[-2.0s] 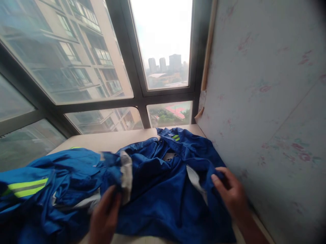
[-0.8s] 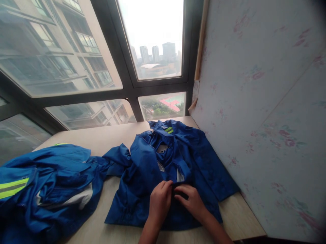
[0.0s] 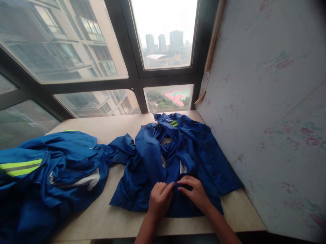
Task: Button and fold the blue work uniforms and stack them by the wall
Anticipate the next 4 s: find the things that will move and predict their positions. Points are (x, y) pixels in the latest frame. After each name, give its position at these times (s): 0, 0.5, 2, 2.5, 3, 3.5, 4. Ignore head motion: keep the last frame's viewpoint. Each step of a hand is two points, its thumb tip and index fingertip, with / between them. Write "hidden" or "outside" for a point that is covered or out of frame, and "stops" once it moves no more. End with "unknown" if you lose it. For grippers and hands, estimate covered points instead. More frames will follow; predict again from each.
left hand: (169, 188)/(174, 184) (169, 187)/(173, 184) (169, 188)/(174, 189) (170, 188)/(174, 190) (173, 194)/(177, 192) (185, 210)/(181, 195) (179, 183)/(182, 184)
right hand: (178, 188)/(177, 184) (177, 189)/(176, 186) (177, 191)/(176, 190) (178, 190)/(176, 190) (178, 188)/(177, 189) (181, 186)/(178, 186) (184, 185)/(181, 184)

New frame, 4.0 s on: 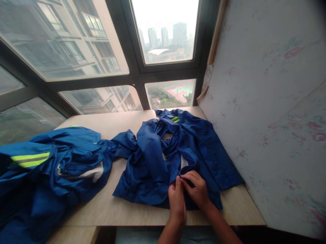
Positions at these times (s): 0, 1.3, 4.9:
blue work jacket with reflective stripes: (172, 163) (172, 162) (168, 174)
left hand: (178, 177)/(182, 178) (178, 178)/(179, 184) unknown
right hand: (184, 179)/(181, 178) (183, 184)/(178, 184) (175, 149)/(174, 150)

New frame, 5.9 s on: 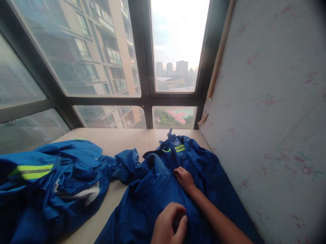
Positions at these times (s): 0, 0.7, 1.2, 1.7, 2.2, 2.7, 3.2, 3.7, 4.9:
blue work jacket with reflective stripes: (176, 193) (180, 194) (178, 192) (176, 193) (178, 194) (179, 194) (180, 195) (180, 196) (183, 198)
right hand: (177, 174)/(173, 173) (181, 171)/(179, 171) (180, 172)/(177, 172) (177, 163)/(174, 164) (182, 175)/(178, 176) (180, 173)/(178, 175) (181, 178)/(179, 181) (183, 177)/(179, 177) (186, 162)/(184, 161)

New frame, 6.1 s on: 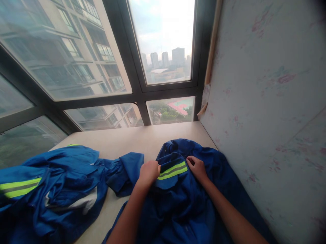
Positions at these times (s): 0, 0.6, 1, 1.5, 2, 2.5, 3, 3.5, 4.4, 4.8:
blue work jacket with reflective stripes: (183, 197) (181, 187) (181, 185) (172, 193) (177, 200) (178, 192) (178, 185) (177, 186) (177, 185) (174, 177)
left hand: (160, 167)/(158, 170) (164, 153)/(165, 150) (159, 145)/(162, 141) (117, 120)/(121, 117) (139, 154)/(132, 159) (148, 150)/(148, 153) (144, 154)/(142, 157) (144, 156)/(144, 157) (144, 154)/(143, 157) (138, 132)/(139, 130)
right hand: (187, 160)/(186, 161) (190, 139)/(188, 138) (193, 141)/(193, 142) (217, 121)/(214, 107) (219, 148)/(213, 145) (190, 135)/(190, 137) (179, 140)/(179, 143) (187, 141)/(186, 141) (191, 140)/(191, 142) (195, 122)/(194, 121)

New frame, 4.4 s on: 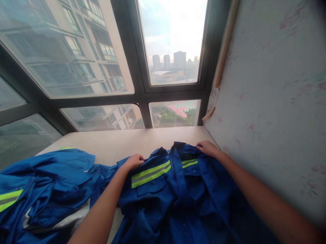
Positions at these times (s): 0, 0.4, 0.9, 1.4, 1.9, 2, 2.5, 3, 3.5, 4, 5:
blue work jacket with reflective stripes: (182, 199) (180, 190) (178, 192) (178, 186) (181, 180) (181, 181) (178, 185) (176, 194) (175, 199) (177, 202) (176, 198)
blue work jacket with reflective stripes: (41, 195) (41, 195) (41, 195) (41, 195) (41, 195) (41, 195) (41, 195) (41, 195) (41, 195) (41, 195) (35, 202)
left hand: (145, 161)/(144, 164) (140, 136)/(140, 134) (161, 159)/(161, 155) (165, 150)/(163, 144) (170, 169)/(169, 159) (169, 170)/(168, 160) (168, 169)/(167, 159) (158, 167)/(155, 161) (122, 219)/(122, 211) outside (123, 185)/(121, 176)
right hand: (197, 147)/(197, 148) (203, 128)/(201, 125) (187, 148)/(184, 146) (177, 146)/(178, 140) (179, 137)/(178, 135) (174, 141)/(173, 138) (167, 158)/(167, 151) (186, 193)/(182, 182) (185, 193)/(182, 181) (187, 192)/(184, 181) (190, 195)/(185, 183)

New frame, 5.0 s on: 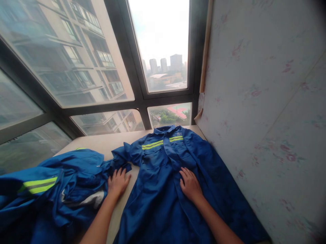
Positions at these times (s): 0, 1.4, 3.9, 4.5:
blue work jacket with reflective stripes: (172, 182) (175, 182) (168, 188) (168, 188)
left hand: (130, 175)/(127, 170) (112, 207)/(112, 200) (124, 234)/(128, 223) outside/(172, 241)
right hand: (183, 179)/(179, 171) (219, 205)/(211, 191) (239, 191)/(234, 182) (226, 180)/(224, 171)

